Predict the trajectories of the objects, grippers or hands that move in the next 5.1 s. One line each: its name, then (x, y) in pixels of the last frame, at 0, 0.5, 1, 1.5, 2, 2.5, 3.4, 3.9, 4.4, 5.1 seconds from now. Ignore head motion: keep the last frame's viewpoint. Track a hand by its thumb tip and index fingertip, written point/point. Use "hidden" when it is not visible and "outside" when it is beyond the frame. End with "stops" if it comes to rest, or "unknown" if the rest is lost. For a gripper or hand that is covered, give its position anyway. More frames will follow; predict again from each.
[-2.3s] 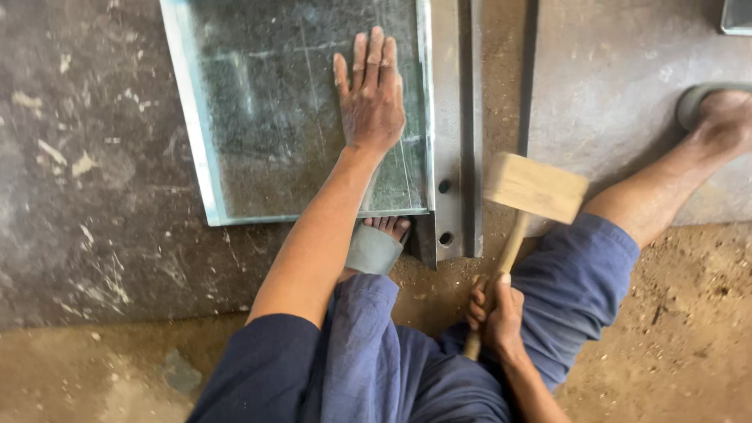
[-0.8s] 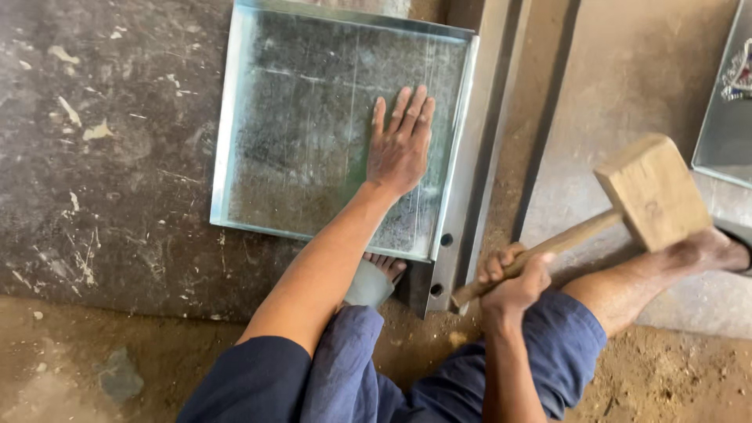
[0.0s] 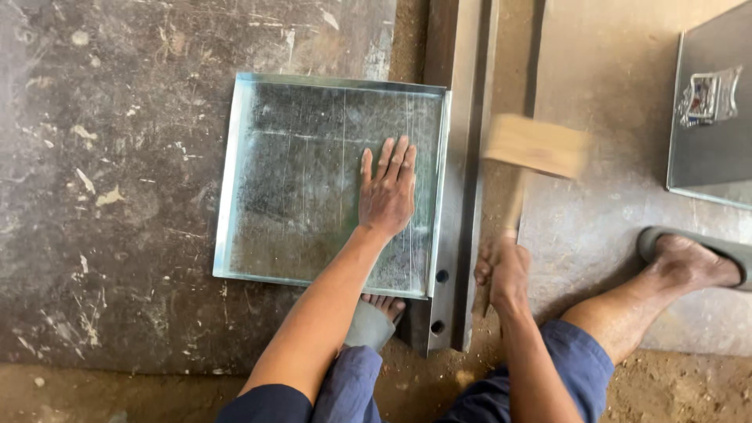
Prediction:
square galvanized metal tray: (334, 186) (333, 185) (331, 186) (354, 192) (395, 172) (397, 178) (351, 162) (372, 166) (305, 187) (299, 183)
wooden mallet: (523, 182) (510, 153) (551, 189) (542, 244) (542, 244) (542, 244) (542, 244) (542, 244) (544, 247) (492, 325)
left hand: (411, 180)/(410, 149) (411, 178)/(410, 147) (415, 178)/(410, 147) (451, 216)/(454, 167) (366, 276)/(401, 264) (336, 269)/(338, 267) (358, 327)/(355, 301) (434, 292)/(435, 280) (420, 288)/(417, 290) (415, 286)/(411, 291)
right hand: (500, 235)/(485, 249) (499, 209)/(485, 227) (532, 220)/(509, 237) (501, 337)/(504, 341) (510, 322)/(506, 328) (480, 220)/(488, 241) (443, 223)/(448, 250) (442, 216)/(444, 236) (498, 270)/(517, 275) (476, 389)/(459, 401)

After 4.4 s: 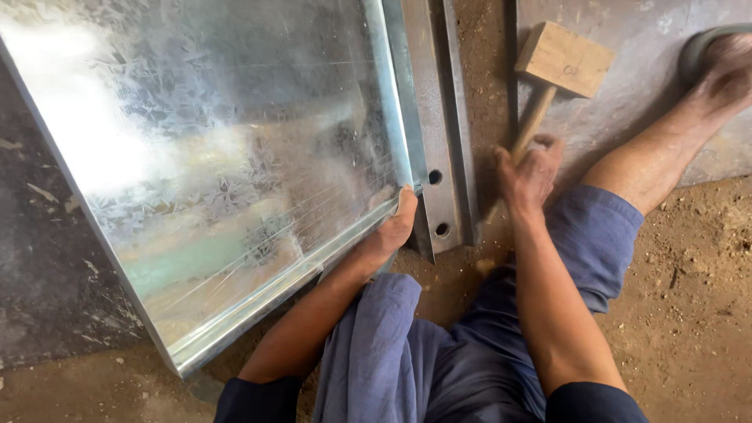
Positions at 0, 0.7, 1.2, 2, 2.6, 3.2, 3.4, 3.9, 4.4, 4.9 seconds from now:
square galvanized metal tray: (241, 118) (237, 114) (261, 91) (234, 89) (247, 85) outside outside (280, 65) (262, 65) (260, 63)
wooden mallet: (545, 96) (490, 207) (634, 251) (553, 220) (516, 195) (437, 67) (435, 69) (437, 80) (464, 46) (457, 32)
left hand: (407, 189)/(405, 192) (405, 188)/(402, 194) (409, 180)/(404, 185) (397, 181)/(399, 188) (399, 179)/(396, 165) (402, 189)/(404, 169) (318, 167)/(333, 142) outside outside outside
right hand: (496, 142)/(520, 140) (484, 273)/(472, 287) (506, 242)/(488, 246) (492, 272)/(480, 284) (484, 247)/(481, 265) (405, 103)/(407, 128) (392, 106)/(396, 128) (405, 153)/(408, 164) (441, 128)/(448, 149) (443, 119)/(454, 141)

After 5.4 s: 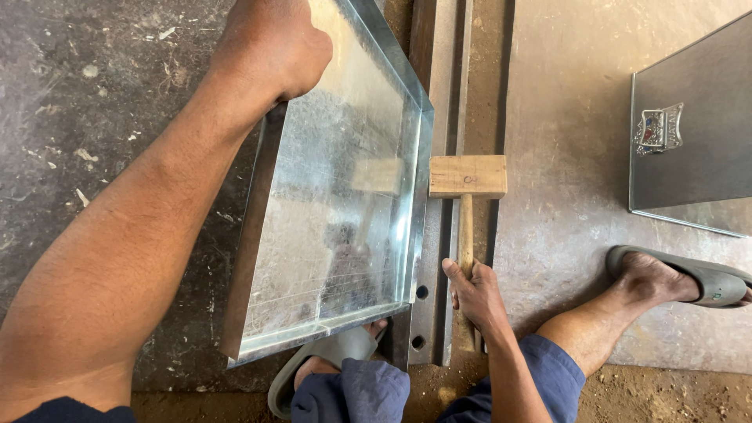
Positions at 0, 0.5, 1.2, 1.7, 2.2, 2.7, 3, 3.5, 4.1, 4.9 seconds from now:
square galvanized metal tray: (347, 188) (346, 188) (328, 190) (330, 187) (329, 184) (324, 186) (322, 187) (298, 185) (319, 190) (323, 175)
wooden mallet: (466, 206) (470, 201) (506, 169) (519, 200) (617, 172) (530, 155) (526, 147) (460, 223) (459, 222) (475, 181)
left hand: (306, 39)/(301, 32) (307, 39)/(304, 34) (279, 40)/(273, 19) (265, 48)/(260, 11) (254, 53)/(253, 7) (245, 59)/(246, 23) (238, 64)/(238, 35) unknown
right hand: (448, 260)/(454, 282) (457, 254)/(458, 276) (473, 240)/(466, 266) (494, 284)/(476, 310) (499, 242)/(477, 261) (474, 224)/(457, 239) (477, 214)/(461, 237) (409, 289)/(426, 310) (413, 283)/(423, 304) (466, 258)/(459, 277)

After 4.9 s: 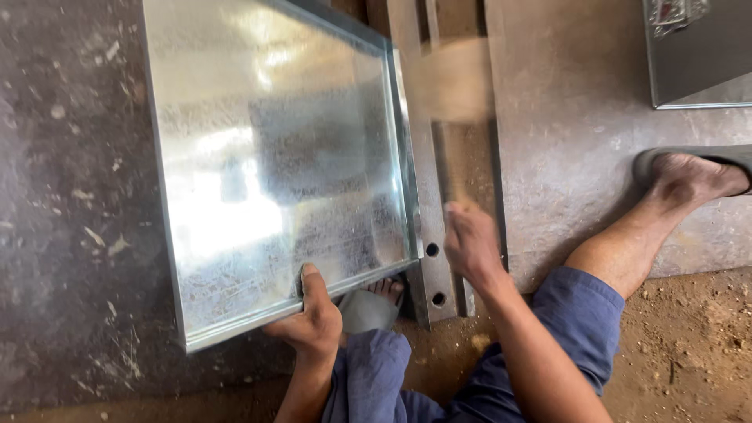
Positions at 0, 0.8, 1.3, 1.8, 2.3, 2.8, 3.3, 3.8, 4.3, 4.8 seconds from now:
square galvanized metal tray: (288, 153) (280, 150) (272, 165) (265, 163) (277, 156) (280, 157) stops
wooden mallet: (452, 115) (461, 188) (579, 252) (475, 252) (513, 225) (513, 160) (457, 114) (521, 75) (456, 74) (442, 73)
left hand: (310, 268)/(293, 266) (306, 270)/(292, 267) (308, 275)/(297, 270) (303, 273)/(273, 263) (288, 264)/(258, 254) (288, 261)/(259, 248) (286, 260)/(262, 251) (285, 257)/(259, 248) (286, 259)/(246, 245) (285, 258)/(245, 245)
right hand: (461, 203)/(459, 224) (461, 274)/(462, 299) (497, 307)/(479, 322) (470, 334)/(465, 357) (476, 295)/(472, 307) (484, 246)/(468, 268) (466, 196)/(461, 224) (479, 157)/(461, 189) (455, 144)/(445, 178) (448, 136)/(441, 171)

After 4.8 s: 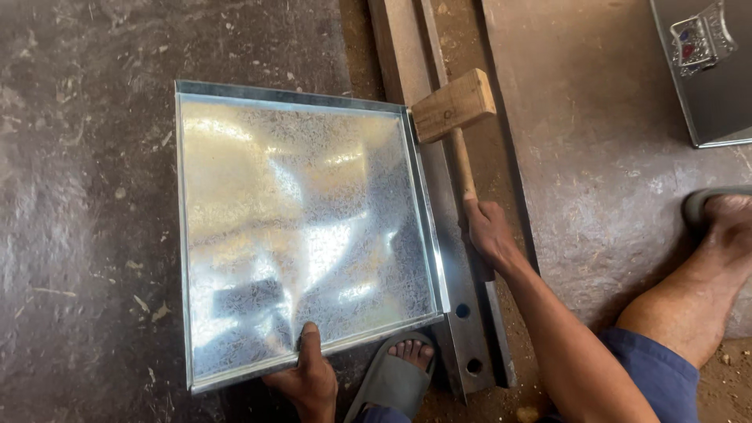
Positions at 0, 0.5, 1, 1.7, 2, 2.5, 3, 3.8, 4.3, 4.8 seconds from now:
square galvanized metal tray: (308, 229) (306, 229) (298, 224) (294, 226) (291, 224) (288, 220) (285, 227) (329, 227) (335, 221) (329, 234)
wooden mallet: (457, 135) (458, 139) (462, 186) (516, 237) (527, 262) (496, 303) (543, 341) (481, 228) (487, 237) (497, 338)
left hand: (310, 328)/(271, 316) (309, 328)/(275, 316) (306, 334)/(275, 326) (307, 335)/(279, 320) (305, 337)/(282, 325) (305, 339)/(287, 330) (307, 338)/(287, 331) (314, 318)/(306, 307) (414, 280)/(405, 264) (438, 242)/(441, 231)
right hand: (469, 194)/(465, 228) (473, 197)/(469, 232) (485, 259)/(482, 293) (511, 326)/(497, 359) (517, 349)/(503, 380) (506, 389)/(504, 420) (524, 412)/outside (443, 300)/(454, 317) (455, 310)/(467, 328) (502, 416)/outside

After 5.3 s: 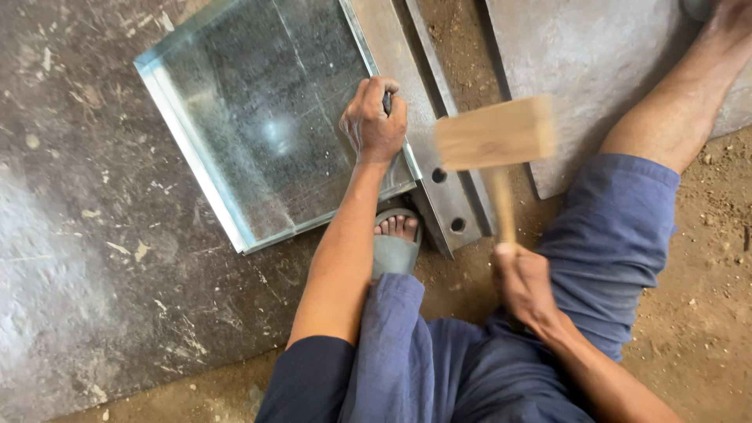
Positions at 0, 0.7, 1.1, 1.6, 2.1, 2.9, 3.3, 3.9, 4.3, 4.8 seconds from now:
square galvanized metal tray: (280, 112) (284, 106) (283, 115) (295, 143) (293, 143) (296, 142) (296, 142) (296, 141) (298, 139) (296, 135)
wooden mallet: (499, 167) (538, 166) (487, 154) (466, 82) (428, 17) outside outside outside (450, 81) (625, 126)
left hand: (392, 94)/(392, 87) (392, 96)/(394, 90) (398, 98)/(396, 90) (410, 91)/(362, 56) (400, 85)/(362, 42) (398, 89)/(359, 45) (398, 89)/(358, 45) (374, 87)/(348, 52) (368, 91)/(345, 55) (365, 94)/(343, 58)
right hand: (507, 249)/(502, 263) (522, 246)/(508, 269) (502, 217)/(503, 243) (487, 149)/(487, 182) (453, 77)/(459, 115) (471, 47)/(458, 85) (460, 47)/(452, 78) (469, 89)/(464, 129) (477, 154)/(475, 186) (519, 214)/(507, 228)

